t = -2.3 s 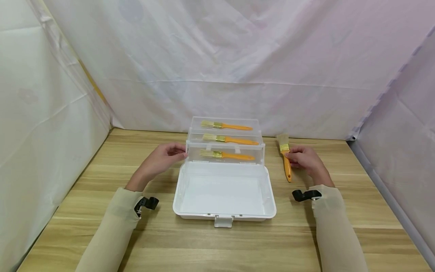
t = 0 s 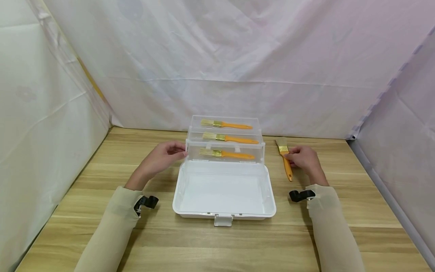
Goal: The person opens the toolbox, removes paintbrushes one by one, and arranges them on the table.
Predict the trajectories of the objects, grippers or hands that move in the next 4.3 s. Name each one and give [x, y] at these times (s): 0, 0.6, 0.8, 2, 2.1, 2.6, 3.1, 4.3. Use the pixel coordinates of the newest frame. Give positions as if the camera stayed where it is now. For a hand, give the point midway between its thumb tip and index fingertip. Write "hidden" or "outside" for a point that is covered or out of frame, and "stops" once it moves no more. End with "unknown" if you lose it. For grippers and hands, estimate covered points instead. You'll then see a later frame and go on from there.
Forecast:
right hand: [289, 156] [290, 156] [290, 156] [283, 137] [281, 137] [268, 140] [252, 146] unknown

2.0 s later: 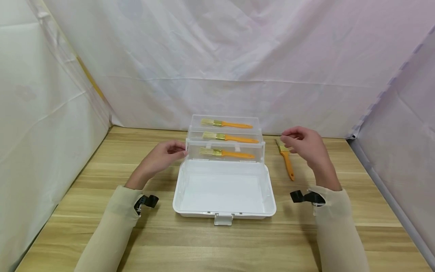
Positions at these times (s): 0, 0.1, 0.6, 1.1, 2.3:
right hand: [283, 136] [281, 136] [268, 139] [252, 145] unknown

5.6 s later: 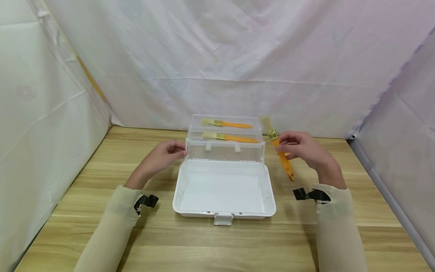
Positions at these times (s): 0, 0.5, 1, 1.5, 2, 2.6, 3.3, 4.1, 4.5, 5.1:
orange-handled paintbrush: [278, 147] [287, 147] [296, 150] [301, 154] [300, 156] stops
right hand: [279, 146] [289, 146] [296, 149] [302, 151] [302, 154] [302, 156] [304, 157] [304, 154] [301, 147] [288, 142]

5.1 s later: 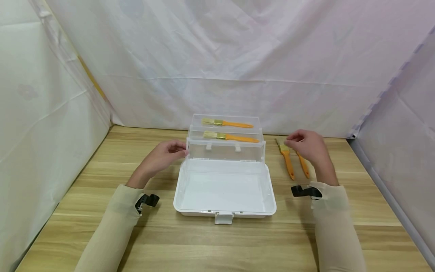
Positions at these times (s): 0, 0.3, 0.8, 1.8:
right hand: [288, 141] [281, 140] [270, 142] [251, 136]

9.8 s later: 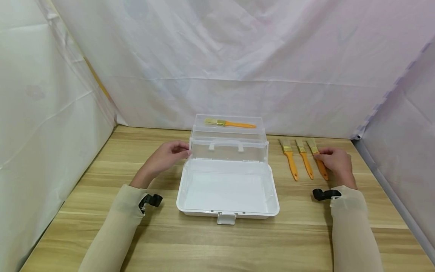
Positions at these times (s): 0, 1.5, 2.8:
right hand: [321, 155] [323, 154] [294, 138]

